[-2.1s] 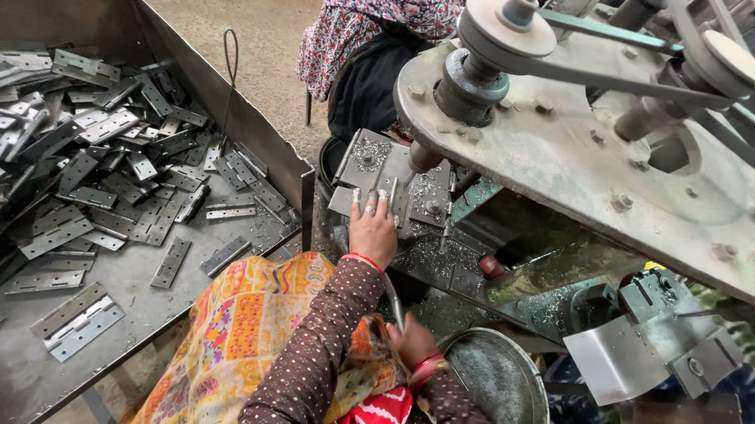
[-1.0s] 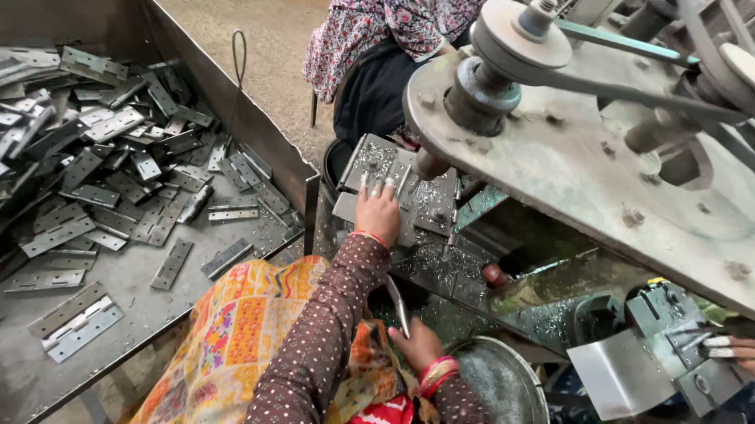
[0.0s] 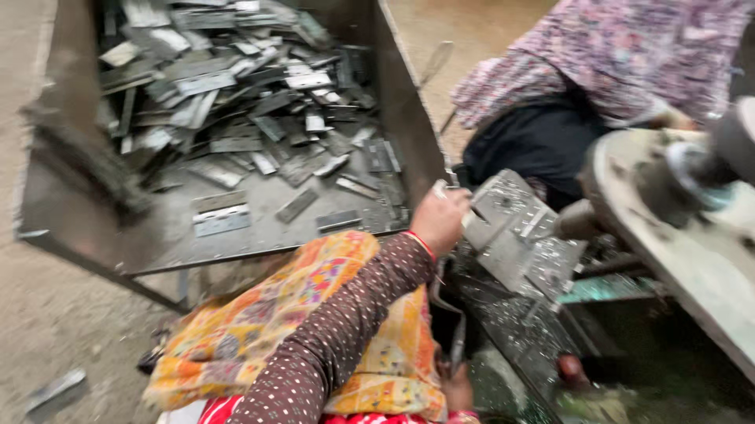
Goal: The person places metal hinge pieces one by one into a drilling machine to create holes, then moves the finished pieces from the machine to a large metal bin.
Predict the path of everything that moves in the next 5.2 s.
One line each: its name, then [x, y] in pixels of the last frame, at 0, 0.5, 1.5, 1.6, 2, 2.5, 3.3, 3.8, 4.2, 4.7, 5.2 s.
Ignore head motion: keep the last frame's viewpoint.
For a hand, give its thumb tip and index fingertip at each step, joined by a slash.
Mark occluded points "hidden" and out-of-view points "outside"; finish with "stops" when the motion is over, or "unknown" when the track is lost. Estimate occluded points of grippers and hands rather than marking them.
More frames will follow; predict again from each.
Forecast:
bent metal feed lever: [458, 336] [459, 326] [473, 336] [475, 337] [478, 339] [481, 340] [512, 364] stops
steel hinge: [296, 205] [292, 196] [488, 226] [498, 239] [493, 241] [490, 246] [514, 335] [518, 340] [508, 335] [498, 330] [493, 267]
left hand: [463, 221]/[467, 216] [286, 204]/[286, 200] [467, 226]/[485, 219] [469, 242]/[484, 237] [460, 243]/[474, 233] [459, 254]/[473, 241] [490, 316]/[497, 309] [496, 324]/[497, 316] [475, 314]/[481, 303] [474, 303]/[475, 301] [459, 275]/[459, 267]
right hand: [434, 355]/[447, 358] [445, 356]/[457, 362] [445, 359]/[460, 369] [446, 357]/[464, 367] [444, 357]/[461, 367] [451, 354]/[476, 352] [522, 346]/[510, 337] [526, 348]/[516, 339] [519, 351]/[511, 340] [508, 352]/[497, 346] [496, 346]/[497, 333]

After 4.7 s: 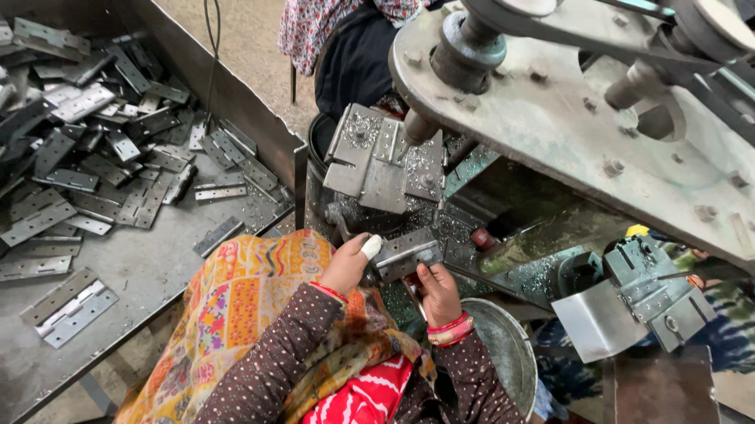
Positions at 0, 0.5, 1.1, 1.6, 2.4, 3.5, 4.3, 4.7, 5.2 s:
bent metal feed lever: [413, 292] [413, 292] [402, 260] [391, 274] [390, 279] [390, 266] [392, 255] [395, 251] [386, 276]
steel hinge: [406, 253] [376, 202] [387, 180] [386, 172] [378, 158] [386, 170] [384, 167] stops
left hand: [377, 243]/[379, 240] [354, 226]/[352, 218] [381, 199]/[379, 190] [384, 189]/[381, 183] [362, 175]/[358, 163] [381, 188]/[378, 177] [376, 192]/[376, 190] [380, 188]/[379, 183] [377, 187]/[379, 181]
right hand: [423, 266]/[414, 266] [415, 266]/[412, 255] [392, 289]/[412, 283] [385, 297]/[400, 290] [382, 303]/[396, 293] [386, 296]/[405, 292] [385, 288]/[408, 282] [386, 279]/[410, 276] [382, 307]/[398, 293]

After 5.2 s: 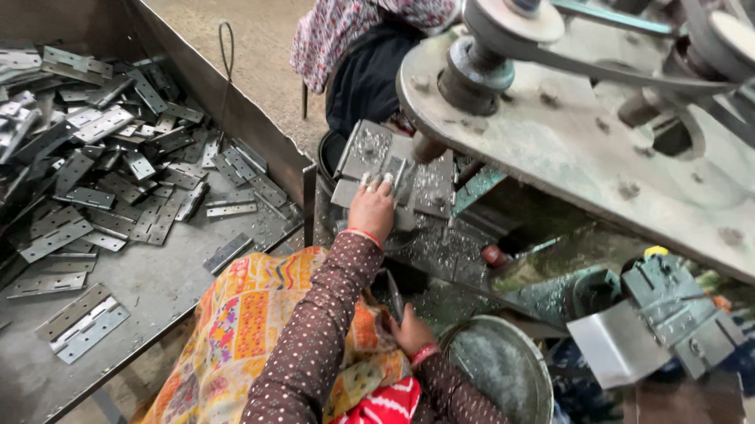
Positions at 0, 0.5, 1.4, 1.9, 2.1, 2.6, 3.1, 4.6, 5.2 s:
bent metal feed lever: [394, 294] [389, 292] [395, 287] [403, 286] [403, 283] [404, 283] [401, 278] [388, 297] [395, 292]
steel hinge: [399, 179] [394, 163] [394, 159] [399, 226] [397, 178] [390, 212] [390, 188] [393, 183] [395, 168]
left hand: [386, 203]/[388, 197] [386, 190]/[385, 183] [387, 188]/[388, 188] [409, 236]/[411, 226] [408, 200]/[406, 196] [399, 234]/[387, 205] [391, 201]/[386, 191] [391, 197]/[388, 181] [393, 186]/[390, 176]
right hand: [390, 324]/[407, 309] [386, 318]/[401, 307] [391, 315]/[411, 303] [396, 308]/[417, 304] [398, 307]/[418, 305] [394, 306]/[418, 301] [395, 303]/[418, 300] [384, 317]/[398, 310] [390, 321]/[405, 312]

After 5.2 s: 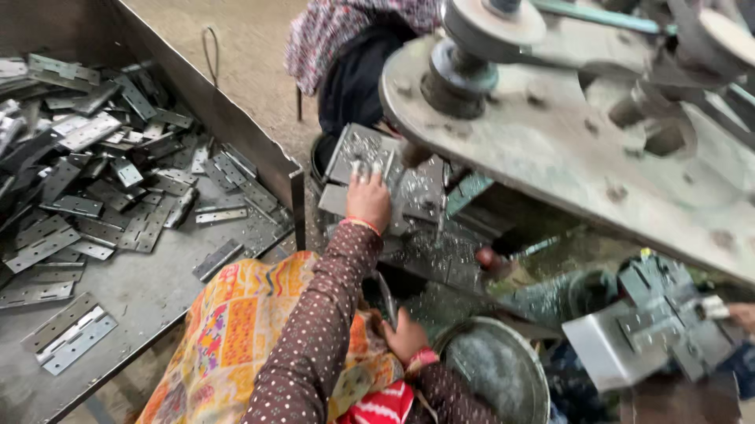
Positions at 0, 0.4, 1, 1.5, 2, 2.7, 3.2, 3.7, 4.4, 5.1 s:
bent metal feed lever: [387, 298] [388, 294] [390, 291] [386, 294] [394, 297] [397, 287] [399, 288] [397, 289] stops
steel hinge: [386, 174] [386, 173] [387, 172] [383, 171] [396, 174] [388, 158] stops
steel hinge: [217, 259] [217, 259] [217, 259] [217, 259] [217, 259] [176, 270] [185, 271] [159, 253] [339, 203] [381, 201]
left hand: [382, 192]/[379, 182] [378, 202]/[377, 197] [379, 200]/[378, 196] [376, 201]/[374, 193] [381, 210]/[381, 209] [182, 277]/[181, 275] [162, 259]/[152, 251] [186, 258]/[186, 261] [342, 208]/[323, 186] [377, 219]/[374, 207]
right hand: [382, 328]/[397, 318] [384, 321]/[403, 313] [388, 317]/[406, 312] [383, 323]/[402, 312] [378, 324]/[394, 319] [394, 317]/[408, 317] [394, 317]/[408, 317] [393, 318]/[407, 316] [385, 320]/[402, 318] [386, 317]/[409, 315]

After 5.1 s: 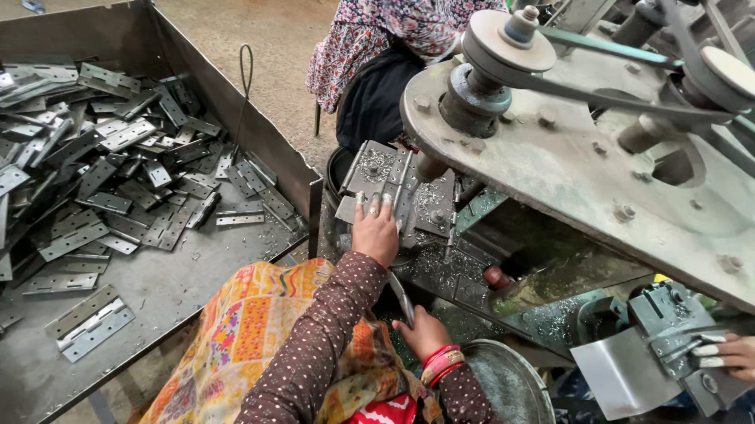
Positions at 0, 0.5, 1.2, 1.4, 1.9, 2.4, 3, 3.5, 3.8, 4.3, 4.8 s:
bent metal feed lever: [401, 297] [400, 299] [400, 305] [396, 314] [399, 303] [398, 303] [400, 306] [402, 302] [402, 303] [401, 300] [396, 311]
steel hinge: [396, 208] [395, 208] [397, 202] [402, 196] [400, 186] [402, 182] [401, 194] [408, 206] [376, 212] [393, 207] [394, 208]
left hand: [392, 226]/[388, 214] [392, 232]/[389, 223] [391, 219]/[391, 211] [396, 215]/[395, 209] [395, 211]/[393, 206] [393, 213]/[393, 212] [392, 231]/[391, 224] [409, 222]/[410, 215] [391, 231]/[391, 216] [396, 221]/[389, 203] [392, 223]/[389, 210]

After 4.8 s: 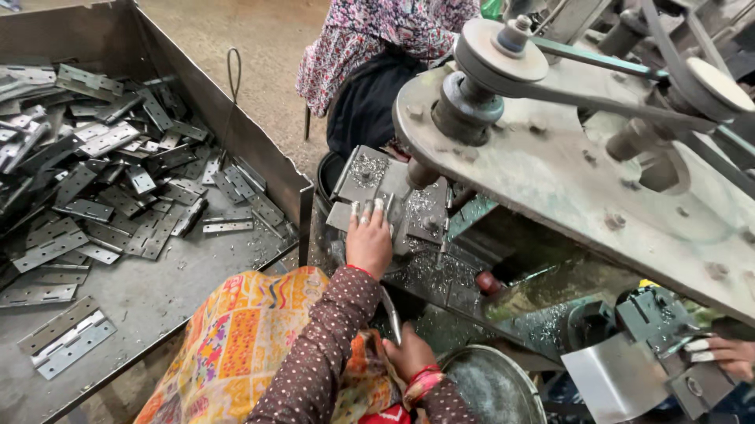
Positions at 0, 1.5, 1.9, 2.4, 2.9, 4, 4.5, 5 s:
bent metal feed lever: [390, 314] [386, 328] [389, 317] [396, 317] [404, 293] [416, 293] [396, 303] [401, 307]
steel hinge: [387, 212] [391, 197] [393, 178] [391, 192] hidden hidden hidden hidden
dull steel hinge: [60, 329] [60, 329] [60, 329] [60, 329] [60, 329] [106, 315] [188, 245] [379, 213]
shiny steel hinge: [74, 346] [74, 346] [74, 346] [74, 346] [74, 346] [133, 326] [111, 334] [111, 334]
left hand: [385, 227]/[382, 213] [383, 220]/[383, 210] [388, 211]/[388, 205] [383, 226]/[385, 205] [208, 244]/[207, 247] [79, 340]/[80, 333] [200, 252]/[182, 235] [362, 238]/[363, 222]
right hand: [387, 338]/[406, 331] [379, 344]/[395, 333] [382, 340]/[398, 335] [390, 345]/[410, 341] [395, 316]/[411, 320] [404, 318]/[423, 323] [391, 330]/[410, 328] [394, 334]/[415, 332]

